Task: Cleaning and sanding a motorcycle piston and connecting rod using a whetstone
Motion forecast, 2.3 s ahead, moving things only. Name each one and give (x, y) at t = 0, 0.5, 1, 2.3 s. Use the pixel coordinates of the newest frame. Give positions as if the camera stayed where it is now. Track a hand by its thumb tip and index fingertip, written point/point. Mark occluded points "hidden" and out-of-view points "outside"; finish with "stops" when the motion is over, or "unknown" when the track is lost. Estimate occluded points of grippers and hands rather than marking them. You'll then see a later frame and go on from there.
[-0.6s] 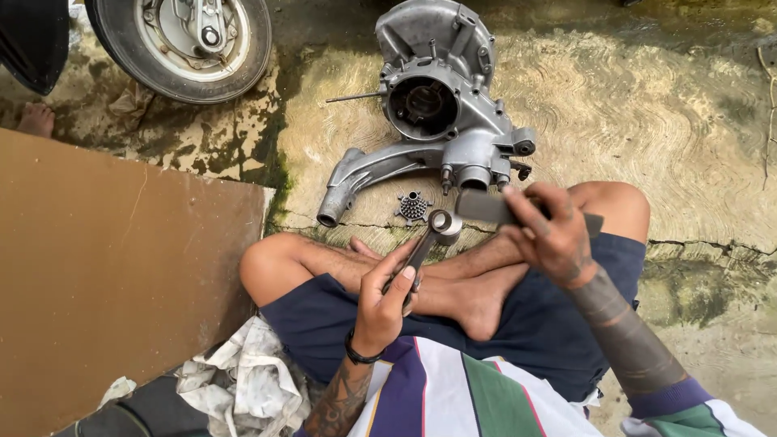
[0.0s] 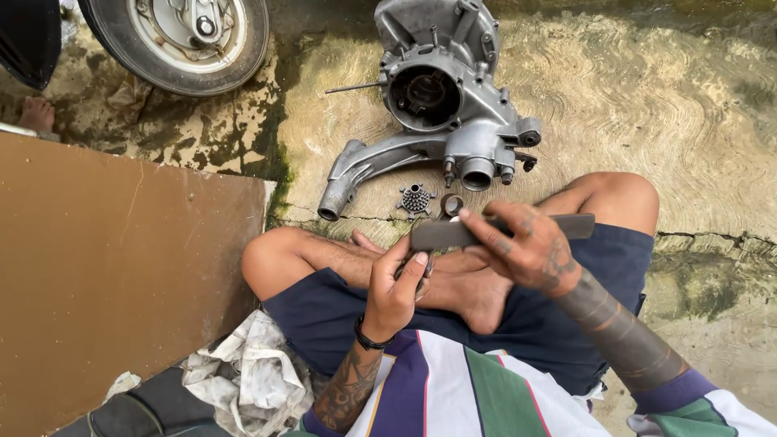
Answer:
flat dark grey whetstone: (501, 232) (508, 231) (486, 248) (532, 228)
steel connecting rod: (431, 252) (432, 252) (429, 236) (430, 240)
left hand: (422, 254)/(437, 234) (422, 256)/(435, 229) (427, 274)/(417, 217) (424, 279)/(403, 205)
right hand: (472, 247)/(465, 217) (478, 247)/(470, 218) (462, 260)/(457, 227) (511, 226)/(518, 195)

